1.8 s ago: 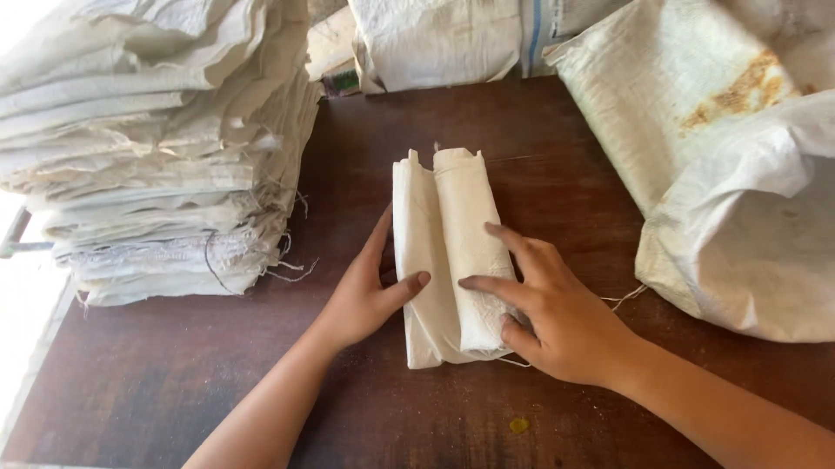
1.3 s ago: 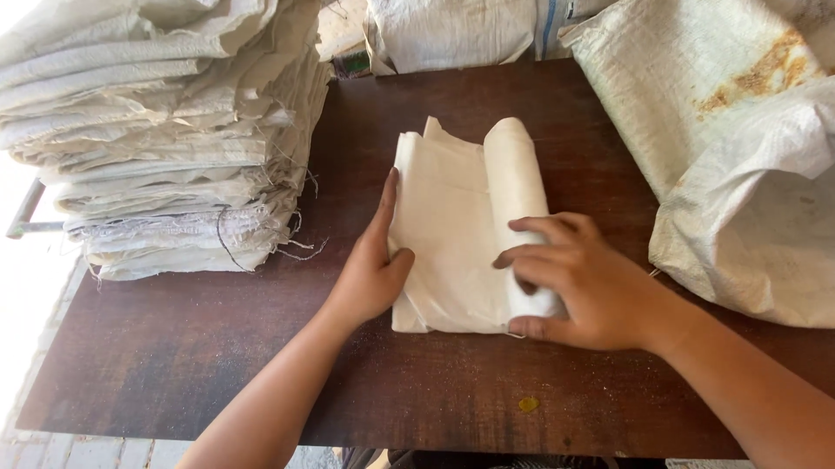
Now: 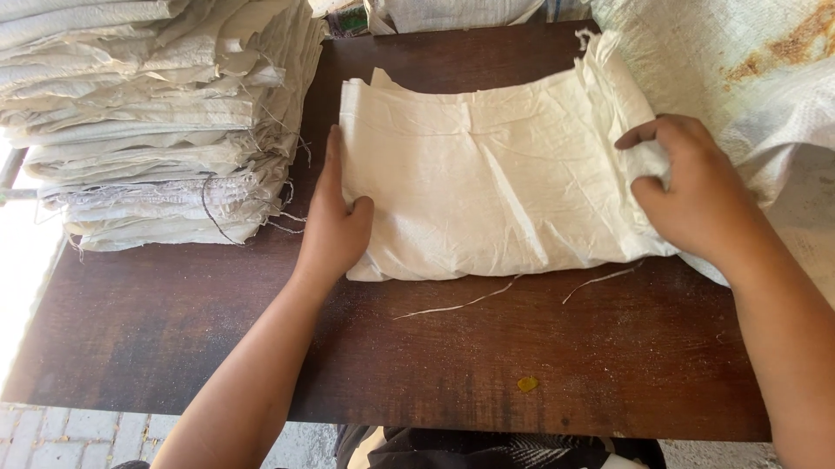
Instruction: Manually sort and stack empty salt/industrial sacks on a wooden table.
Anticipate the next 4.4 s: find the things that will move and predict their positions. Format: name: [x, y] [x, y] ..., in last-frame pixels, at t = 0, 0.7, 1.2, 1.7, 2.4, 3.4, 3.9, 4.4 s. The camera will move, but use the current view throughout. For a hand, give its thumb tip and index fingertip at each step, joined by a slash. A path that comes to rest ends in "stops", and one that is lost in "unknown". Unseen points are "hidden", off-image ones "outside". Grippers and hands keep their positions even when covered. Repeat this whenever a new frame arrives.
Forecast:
cream woven sack: [496, 176] [474, 168] [501, 191] [527, 228] [496, 199] [498, 204] [481, 240] [481, 240]
large rust-stained white sack: [757, 104] [757, 104] [757, 104] [757, 104] [757, 104] [757, 104] outside outside
left hand: [358, 202]/[330, 125] [342, 185]/[329, 147] [352, 225]/[353, 212] [424, 263]/[439, 218] [433, 173]/[430, 117] [586, 169]/[588, 116] [744, 201]/[735, 110] [684, 179]/[711, 65]
right hand: [639, 181]/[629, 145] [589, 209]/[594, 156] [546, 196]/[548, 58] [519, 179]/[515, 166] [500, 350]/[475, 332] [537, 392]/[504, 349] [828, 196]/[823, 196] unknown

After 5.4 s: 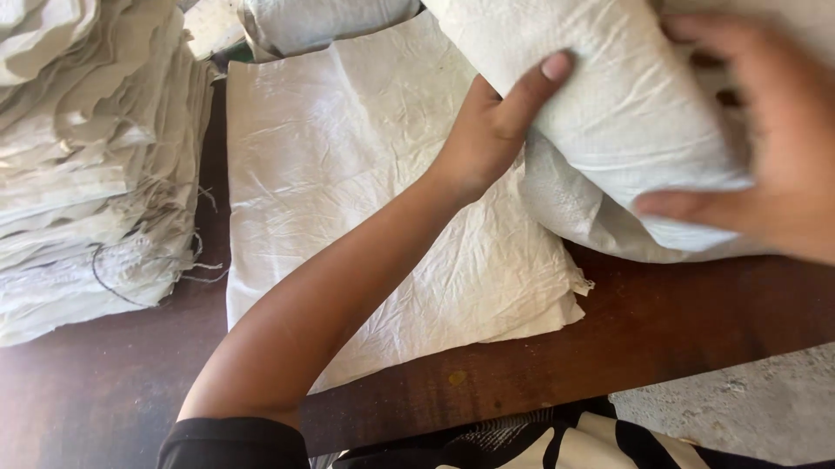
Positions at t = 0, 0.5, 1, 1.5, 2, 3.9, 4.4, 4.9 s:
white woven sack: [607, 104] [586, 135] [323, 81] [375, 145] [365, 155] [353, 106] [365, 194] [321, 197]
left hand: [563, 64]/[549, 56] [384, 126]/[422, 105] [242, 150]/[259, 150] [322, 174]/[322, 149] [375, 244]/[375, 197] [337, 195]/[358, 163] [331, 321]/[356, 271] [301, 220]/[309, 203]
right hand: [665, 173]/[697, 45] [578, 131]/[564, 15] [377, 98]/[318, 47] [432, 209]/[415, 203] [421, 180]/[423, 165] unknown

